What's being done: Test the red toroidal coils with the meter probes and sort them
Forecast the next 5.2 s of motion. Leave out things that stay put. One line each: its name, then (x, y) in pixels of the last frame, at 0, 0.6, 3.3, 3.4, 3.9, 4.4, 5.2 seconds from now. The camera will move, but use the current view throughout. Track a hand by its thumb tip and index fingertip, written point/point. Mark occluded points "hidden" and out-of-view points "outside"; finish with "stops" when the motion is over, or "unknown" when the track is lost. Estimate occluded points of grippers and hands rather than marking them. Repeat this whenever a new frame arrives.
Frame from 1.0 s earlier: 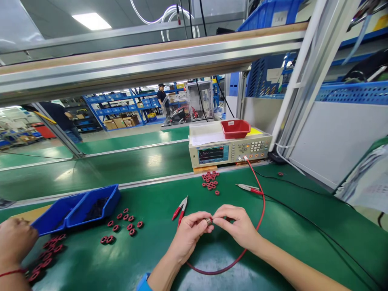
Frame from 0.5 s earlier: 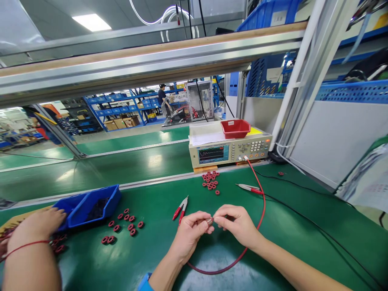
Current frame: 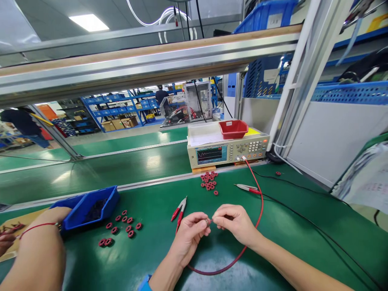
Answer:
red and grey probe clip with red cable: (180, 209) (180, 209) (180, 209) (180, 209) (180, 210) (180, 209) (202, 217)
red toroidal coil: (208, 221) (206, 218) (214, 227) (214, 222) (218, 216) stops
left hand: (206, 221)/(207, 218) (204, 218)/(204, 213) (213, 232)/(209, 210) (209, 223)/(204, 209) (182, 212)/(173, 202) (184, 214)/(176, 216) (202, 222)/(206, 221)
right hand: (214, 218)/(213, 224) (213, 219)/(210, 215) (213, 232)/(210, 228) (213, 227)/(211, 223) (220, 219)/(219, 212) (248, 190)/(247, 184) (247, 194)/(249, 189)

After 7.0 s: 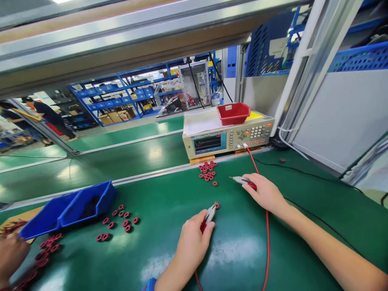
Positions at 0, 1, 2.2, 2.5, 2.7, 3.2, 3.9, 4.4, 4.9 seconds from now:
red and grey probe clip with black cable: (244, 181) (221, 198) (234, 196) (232, 197) (232, 197) (234, 197) (236, 200) stops
right hand: (245, 184)/(241, 179) (228, 201)/(221, 195) (236, 197)/(230, 196) (235, 198)/(228, 197) (235, 198)/(228, 197) (236, 198)/(229, 197) (237, 201)/(230, 202) stops

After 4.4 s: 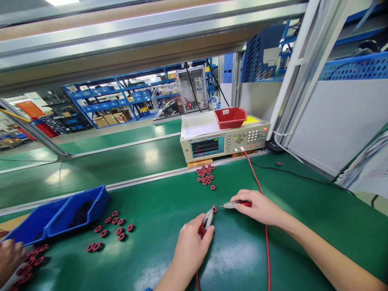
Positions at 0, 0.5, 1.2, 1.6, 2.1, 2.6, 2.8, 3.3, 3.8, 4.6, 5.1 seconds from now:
red and grey probe clip with red cable: (206, 221) (207, 221) (206, 220) (181, 228) (192, 216) (197, 214) (197, 215) (197, 216) (201, 220) stops
red and grey probe clip with black cable: (236, 205) (236, 204) (228, 210) (232, 199) (224, 188) (220, 203) (219, 203) (219, 202) (226, 202) (228, 202) (229, 203)
red toroidal coil: (215, 209) (215, 209) (215, 209) (191, 215) (133, 229) stops
red toroidal coil: (213, 188) (213, 188) (213, 188) (213, 188) (213, 188) (207, 206) (214, 211) stops
left hand: (209, 226)/(211, 228) (210, 225)/(211, 227) (211, 226)/(211, 224) (185, 233)/(185, 229) (196, 221)/(196, 225) (199, 219)/(201, 221) (200, 220)/(202, 220) (201, 220)/(202, 217) (205, 225)/(207, 227) stops
right hand: (236, 205)/(229, 206) (236, 205)/(229, 206) (229, 210)/(224, 210) (233, 200)/(228, 199) (225, 190)/(221, 186) (221, 204)/(216, 201) (221, 204)/(216, 201) (222, 202)/(217, 200) (223, 203)/(221, 201) (225, 203)/(224, 203) (226, 205)/(226, 205)

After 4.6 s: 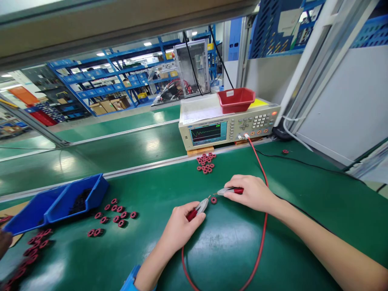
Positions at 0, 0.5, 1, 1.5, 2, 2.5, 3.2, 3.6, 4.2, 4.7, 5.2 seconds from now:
red and grey probe clip with red cable: (200, 209) (200, 208) (200, 208) (200, 208) (200, 208) (200, 208) (174, 215) (196, 209) (189, 211) stops
red and grey probe clip with black cable: (229, 192) (231, 193) (235, 192) (235, 192) (235, 191) (227, 198) (230, 187) (221, 170) (220, 187) stops
red toroidal coil: (214, 200) (214, 200) (214, 200) (214, 200) (214, 200) (214, 200) (188, 206) (143, 198) stops
red toroidal coil: hidden hidden (210, 170) (210, 170) (210, 170) (210, 170) (210, 170) (210, 170) (199, 192) (201, 196) (201, 196)
left hand: (204, 214)/(206, 216) (204, 214)/(206, 214) (204, 213)/(206, 214) (204, 213)/(206, 214) (204, 213)/(205, 214) (205, 213)/(205, 216) (179, 221)/(179, 218) (202, 214)/(201, 222) (180, 201)/(180, 206) (155, 178)/(152, 176) (170, 199)/(165, 194)
right hand: (226, 193)/(225, 192) (227, 194)/(227, 195) (230, 195)/(232, 195) (231, 195)/(232, 195) (232, 195)/(232, 195) (226, 202)/(225, 199) (227, 189)/(227, 190) (221, 170)/(222, 170) (219, 188)/(217, 185) (219, 187)/(217, 184) (217, 186)/(216, 184)

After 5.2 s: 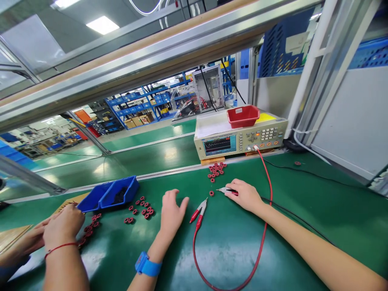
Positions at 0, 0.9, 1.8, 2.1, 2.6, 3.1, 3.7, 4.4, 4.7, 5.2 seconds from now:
red and grey probe clip with red cable: (200, 211) (197, 203) (200, 205) (201, 205) (205, 210) stops
red and grey probe clip with black cable: (227, 191) (222, 193) (221, 197) (221, 195) (230, 197) (229, 200) (229, 200) (226, 198) stops
left hand: (185, 199)/(181, 194) (200, 205)/(200, 205) (203, 209)/(205, 207) (203, 209)/(205, 208) (208, 215)/(210, 215) (208, 215)/(210, 215) (208, 215)/(210, 214) (209, 216)/(210, 218) stops
right hand: (226, 191)/(225, 190) (222, 195)/(220, 192) (220, 199)/(218, 195) (221, 196)/(220, 193) (228, 200)/(225, 200) (226, 202)/(226, 204) (228, 204)/(226, 205) (224, 200)/(222, 201) stops

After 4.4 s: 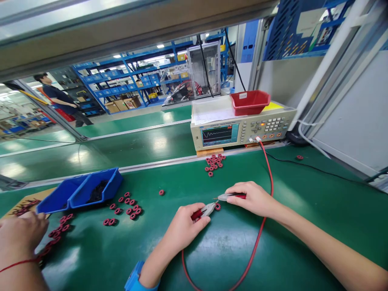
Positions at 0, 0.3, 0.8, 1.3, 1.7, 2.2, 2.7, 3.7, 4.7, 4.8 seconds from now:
red and grey probe clip with red cable: (205, 212) (205, 211) (205, 212) (206, 211) (206, 211) (206, 211) (206, 211) (205, 210) (190, 199) (190, 199)
red and grey probe clip with black cable: (229, 196) (230, 197) (230, 196) (228, 195) (228, 195) (227, 195) (236, 206) (234, 205) (249, 182) (249, 182)
left hand: (209, 217)/(210, 219) (209, 218)/(210, 218) (209, 218)/(211, 218) (209, 217)/(210, 219) (209, 218)/(210, 219) (209, 218)/(209, 219) (209, 217)/(210, 217) (209, 216)/(210, 217) (193, 202)/(193, 197) (197, 205)/(198, 199)
right hand: (226, 198)/(223, 198) (226, 198)/(224, 198) (226, 199)/(224, 198) (225, 197)/(221, 193) (225, 198)/(221, 193) (225, 199)/(220, 194) (237, 210)/(232, 208) (234, 210)/(230, 207) (221, 214)/(216, 205) (220, 212)/(217, 207)

